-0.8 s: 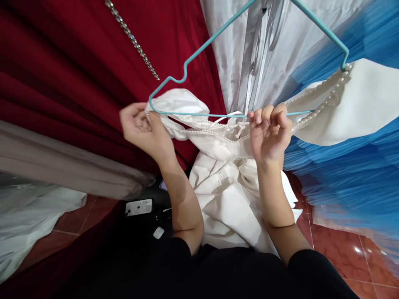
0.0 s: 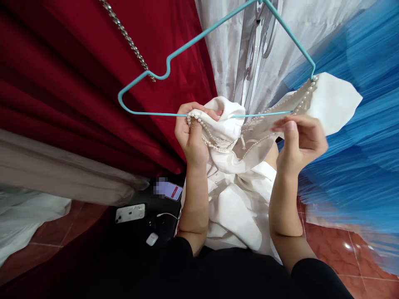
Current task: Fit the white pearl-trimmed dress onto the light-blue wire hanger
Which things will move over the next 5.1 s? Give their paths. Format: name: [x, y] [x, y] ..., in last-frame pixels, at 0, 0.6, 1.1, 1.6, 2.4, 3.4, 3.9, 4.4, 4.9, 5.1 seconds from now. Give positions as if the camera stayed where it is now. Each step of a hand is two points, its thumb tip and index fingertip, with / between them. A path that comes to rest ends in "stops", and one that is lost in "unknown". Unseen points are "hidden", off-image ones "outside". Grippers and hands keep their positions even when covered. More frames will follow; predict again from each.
white pearl-trimmed dress: [232, 170] [235, 173] [240, 175] [231, 178] [229, 178] [235, 175] [235, 169] [237, 169] [231, 174] [231, 173]
light-blue wire hanger: [231, 116] [230, 119] [244, 119] [244, 121] [249, 120] [248, 118] [244, 121] [242, 120] [236, 118] [238, 120]
left hand: [196, 110]/[203, 112] [191, 111]/[198, 115] [204, 114]/[209, 117] [180, 132]/[177, 127] [159, 77]/[162, 63] [207, 105]/[214, 123] [200, 105]/[206, 123] [200, 106]/[205, 124] [202, 103]/[210, 121] [209, 115]/[219, 122]
right hand: [287, 122]/[284, 118] [349, 81]/[343, 72] [269, 135]/[273, 131] [259, 123]/[259, 123] [259, 123]/[260, 124] [284, 128]/[288, 127] [353, 95]/[353, 89] [339, 88]/[343, 86] [259, 115]/[259, 104] [245, 121]/[244, 118]

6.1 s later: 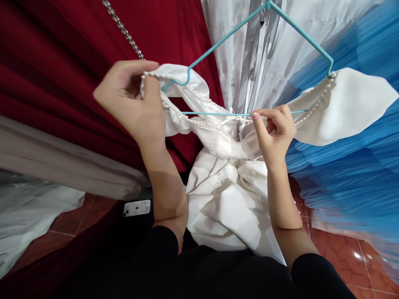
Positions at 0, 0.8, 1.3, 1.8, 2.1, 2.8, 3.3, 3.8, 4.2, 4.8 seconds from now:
white pearl-trimmed dress: [229, 170] [231, 174] [235, 172] [237, 176] [237, 180] [226, 179] [234, 178] [236, 176] [230, 173] [234, 168]
light-blue wire hanger: [243, 115] [234, 117] [228, 118] [240, 118] [241, 119] [248, 119] [250, 118] [250, 119] [239, 120] [243, 122]
left hand: [146, 74]/[154, 68] [215, 111]/[213, 112] [204, 110]/[202, 112] [209, 108]/[206, 112] [220, 115]/[215, 115] [135, 98]/[133, 83] [209, 88]/[210, 104] [220, 113]/[229, 117] [210, 110]/[217, 121] [214, 109]/[214, 123]
right hand: [255, 115]/[253, 116] [253, 122]/[250, 113] [332, 90]/[328, 75] [303, 133]/[303, 130] [256, 127]/[248, 116] [266, 126]/[256, 116] [264, 126]/[255, 119] [264, 127]/[255, 118] [316, 132]/[337, 117] [358, 84]/[393, 60]

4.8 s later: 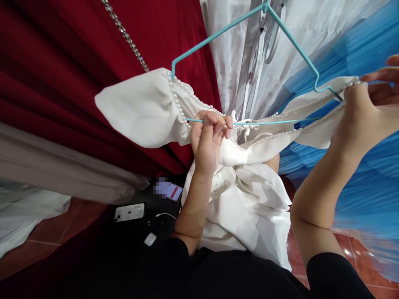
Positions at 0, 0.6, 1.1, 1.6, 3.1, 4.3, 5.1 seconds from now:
white pearl-trimmed dress: [234, 170] [233, 175] [230, 173] [230, 173] [236, 177] [236, 181] [231, 180]
light-blue wire hanger: [243, 124] [239, 122] [242, 124] [247, 121] [232, 122] [248, 120] [252, 123]
left hand: [214, 111]/[214, 124] [214, 113]/[217, 124] [222, 130]/[236, 130] [198, 100]/[183, 74] [204, 117]/[199, 115] [215, 122]/[207, 120] [165, 70]/[169, 38]
right hand: [352, 89]/[384, 68] [243, 132]/[241, 118] [300, 118]/[284, 133] [293, 117]/[281, 134] [296, 109]/[316, 96] [266, 126]/[256, 120] [267, 128]/[259, 123]

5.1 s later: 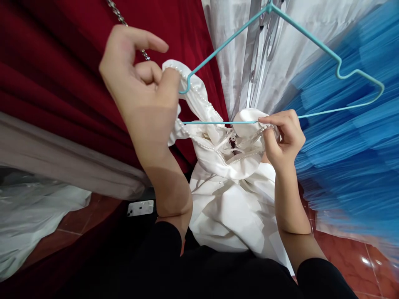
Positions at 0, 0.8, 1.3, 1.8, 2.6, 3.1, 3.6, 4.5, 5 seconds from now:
white pearl-trimmed dress: [231, 179] [237, 177] [238, 168] [235, 172] [236, 173] [227, 163] [234, 164] [237, 174] [240, 172]
light-blue wire hanger: [252, 122] [252, 123] [247, 123] [240, 122] [245, 123] [247, 122] [249, 122] [238, 122] [233, 118]
left hand: [168, 75]/[170, 46] [216, 108]/[223, 130] [198, 102]/[209, 127] [200, 103]/[210, 127] [219, 126]/[228, 119] unknown
right hand: [268, 128]/[259, 122] [266, 128]/[259, 125] [390, 106]/outside [332, 75]/[325, 88] [295, 120]/[278, 134] [291, 118]/[284, 132] [298, 115]/[287, 133] [310, 111]/[281, 133] [293, 134]/[284, 139]

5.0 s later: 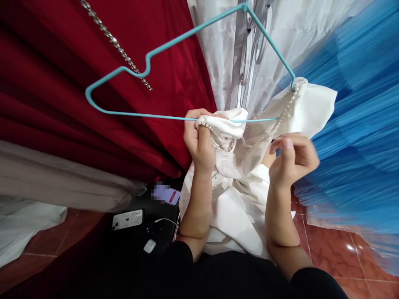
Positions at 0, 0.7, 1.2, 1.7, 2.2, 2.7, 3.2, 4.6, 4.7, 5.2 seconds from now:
white pearl-trimmed dress: [234, 176] [233, 176] [235, 183] [222, 184] [221, 181] [225, 181] [230, 180] [232, 172] stops
light-blue wire hanger: [224, 120] [222, 120] [233, 121] [242, 123] [245, 123] [245, 120] [245, 126] [236, 125] [236, 125] [230, 123]
left hand: [202, 118]/[208, 118] [203, 117]/[208, 117] [210, 119]/[216, 119] [156, 132]/[147, 123] [143, 88]/[146, 72] [201, 114]/[211, 130] [200, 115]/[209, 133] [189, 111]/[198, 134] stops
right hand: [284, 135]/[275, 141] [341, 109]/[345, 98] [245, 141]/[244, 121] [262, 128]/[255, 119] [259, 131]/[253, 120] [260, 130]/[252, 120] [265, 139]/[255, 127] [337, 97]/[340, 95] [321, 91]/[324, 89] [298, 104]/[313, 92]

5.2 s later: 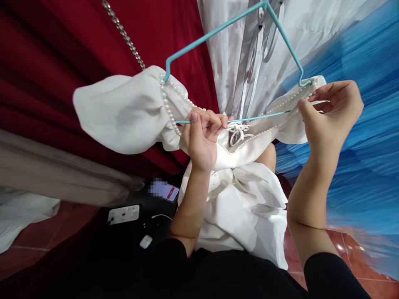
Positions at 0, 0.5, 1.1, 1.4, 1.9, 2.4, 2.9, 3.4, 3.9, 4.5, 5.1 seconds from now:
white pearl-trimmed dress: [232, 170] [234, 172] [232, 170] [233, 170] [231, 174] [227, 172] [226, 167] [223, 172] [231, 179] [231, 174] [235, 175]
light-blue wire hanger: [237, 120] [238, 120] [237, 121] [239, 120] [241, 121] [238, 121] [239, 118] [233, 122] [222, 127] [216, 121] [218, 124]
left hand: [194, 107]/[204, 130] [194, 105]/[203, 129] [195, 103]/[202, 127] [197, 102]/[203, 127] [205, 107]/[212, 125] [202, 120]/[185, 99] [125, 82]/[125, 67] [145, 124]/[141, 121] [227, 134]/[228, 124] [208, 120]/[210, 116] [206, 126]/[209, 120]
right hand: [304, 104]/[320, 94] [299, 91]/[308, 83] [331, 97]/[329, 90] [315, 113]/[308, 110] [273, 116]/[260, 131] [283, 114]/[267, 128] [294, 115]/[261, 129] [277, 114]/[262, 128] [272, 119]/[263, 127] [271, 117]/[268, 138] [342, 83]/[338, 81]

